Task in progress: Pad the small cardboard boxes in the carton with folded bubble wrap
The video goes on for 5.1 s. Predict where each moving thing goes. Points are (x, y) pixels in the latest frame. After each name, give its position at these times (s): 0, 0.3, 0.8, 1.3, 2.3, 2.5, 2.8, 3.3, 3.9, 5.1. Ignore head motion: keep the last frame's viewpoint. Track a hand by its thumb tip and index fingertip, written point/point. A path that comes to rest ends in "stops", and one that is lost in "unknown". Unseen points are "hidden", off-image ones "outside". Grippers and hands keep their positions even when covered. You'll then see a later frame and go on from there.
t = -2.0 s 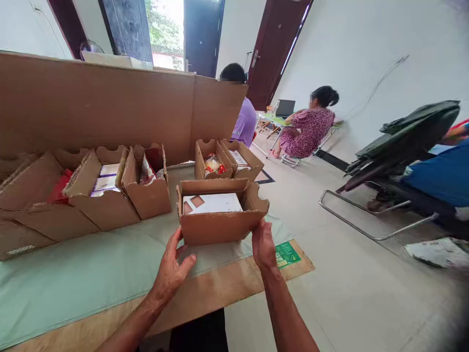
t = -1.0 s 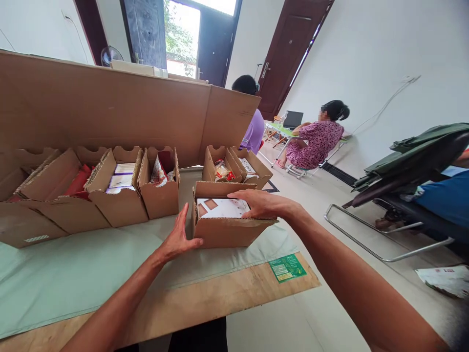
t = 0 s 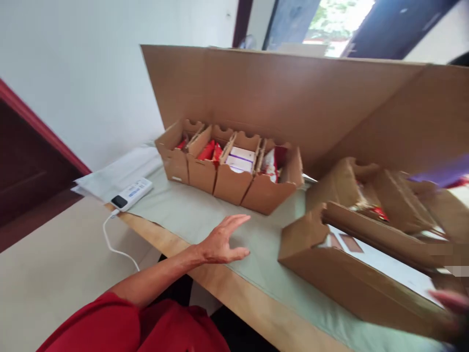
clear bubble wrap sheet: (121, 171) (121, 171) (124, 163) (103, 177) (215, 237) (214, 244) (214, 243) (227, 273) (222, 234) (211, 230)
left hand: (245, 249)/(250, 216) (161, 195)/(166, 187) (128, 172)/(130, 172) (118, 156)/(117, 158) (193, 236)/(199, 232) (193, 235)/(198, 233) (191, 233)/(194, 234) (192, 234)/(195, 233) (203, 218)/(212, 212) (191, 219)/(191, 203)

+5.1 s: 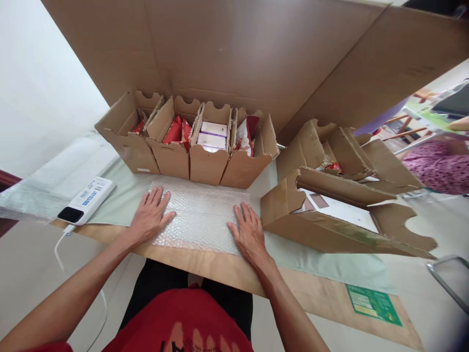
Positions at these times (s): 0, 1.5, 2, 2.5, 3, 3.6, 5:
clear bubble wrap sheet: (196, 217) (199, 225) (197, 220) (195, 220) (198, 228) (227, 261) (219, 222)
left hand: (172, 211)/(169, 193) (154, 221)/(152, 223) (149, 209)/(148, 197) (143, 212)/(135, 212) (148, 201)/(144, 206) (226, 227)/(231, 225) (208, 266)/(214, 252)
right hand: (231, 221)/(234, 207) (254, 245)/(253, 236) (249, 233)/(257, 219) (246, 231)/(251, 220) (246, 253)/(250, 255) (235, 311)/(227, 314) (229, 259)/(220, 252)

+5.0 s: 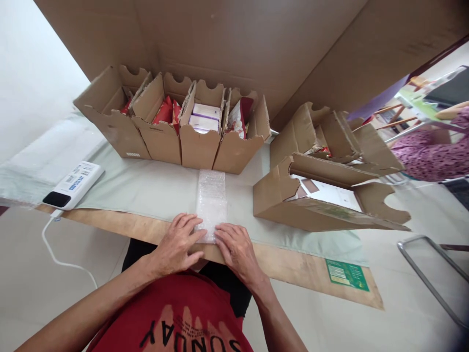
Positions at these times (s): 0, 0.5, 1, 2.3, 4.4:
clear bubble wrap sheet: (211, 205) (213, 209) (214, 207) (212, 231) (297, 187)
left hand: (200, 246)/(206, 233) (195, 225)/(198, 221) (198, 216)/(199, 209) (210, 232)/(213, 204) (299, 163)/(300, 176)
right hand: (220, 239)/(211, 233) (217, 227)/(212, 223) (217, 230)/(212, 221) (222, 234)/(220, 226) (330, 195)/(318, 206)

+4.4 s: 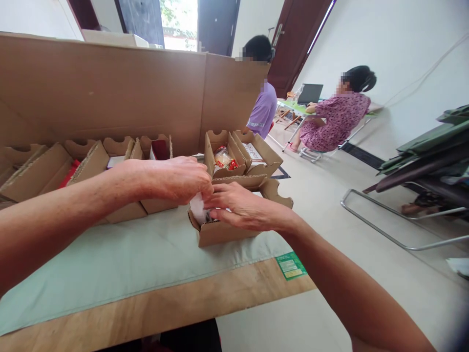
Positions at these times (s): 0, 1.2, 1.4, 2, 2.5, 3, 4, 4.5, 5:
small cardboard box containing a white and brown product box: (238, 217) (238, 217) (238, 217) (172, 237) (170, 228) (184, 232) (179, 228) (172, 238) (173, 240)
clear bubble wrap sheet: (199, 207) (200, 212) (200, 212) (124, 246) (116, 243) (142, 253) hidden hidden (28, 307)
right hand: (212, 209)/(211, 221) (312, 220)/(303, 216) (309, 209)/(307, 196) (207, 263)/(213, 249) (193, 267)/(204, 250) (222, 244)/(229, 219) (143, 261)/(147, 248) unknown

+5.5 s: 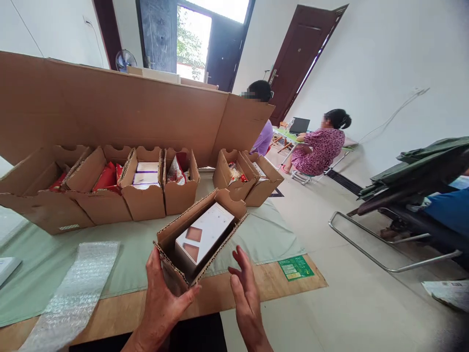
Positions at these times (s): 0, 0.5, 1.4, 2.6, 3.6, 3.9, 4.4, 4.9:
small cardboard box containing a white and brown product box: (201, 238) (206, 225) (213, 186) (210, 177) stops
clear bubble wrap sheet: (77, 291) (77, 291) (77, 291) (75, 298) (137, 297) (160, 279) (181, 276) (183, 266)
left hand: (194, 279)/(153, 247) (194, 288)/(174, 255) (209, 228)/(194, 207) (97, 265)/(95, 254) (156, 263)/(157, 253) (173, 266)/(171, 242) (182, 270)/(185, 243) (180, 266)/(184, 240)
right hand: (236, 274)/(238, 251) (225, 258)/(225, 235) (225, 210)/(224, 203) (210, 220)/(208, 217) (159, 273)/(156, 267) (177, 260)/(171, 261) (199, 248)/(193, 258) (198, 245)/(192, 255)

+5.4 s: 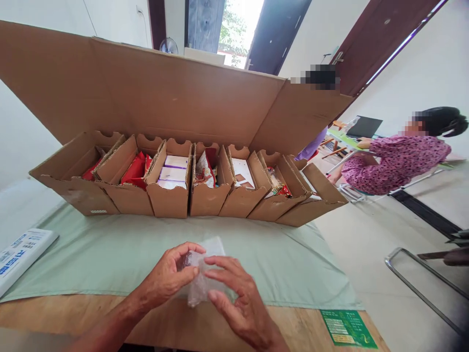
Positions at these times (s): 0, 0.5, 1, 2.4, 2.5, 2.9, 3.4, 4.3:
clear bubble wrap sheet: (205, 269) (199, 265) (203, 254) (202, 251) (202, 251) (202, 251) (197, 265) (225, 332)
left hand: (201, 270)/(203, 256) (187, 261)/(187, 258) (190, 247)/(191, 249) (190, 253)/(195, 248) (191, 253)/(195, 248) (195, 247)/(196, 249) (201, 252)/(204, 242) (221, 306)/(230, 280)
right hand: (215, 284)/(208, 266) (250, 202)/(244, 203) (256, 199)/(251, 199) (218, 200)/(209, 199) (218, 201)/(209, 199) (218, 205)/(208, 199) (200, 266)/(201, 247) (239, 290)/(227, 279)

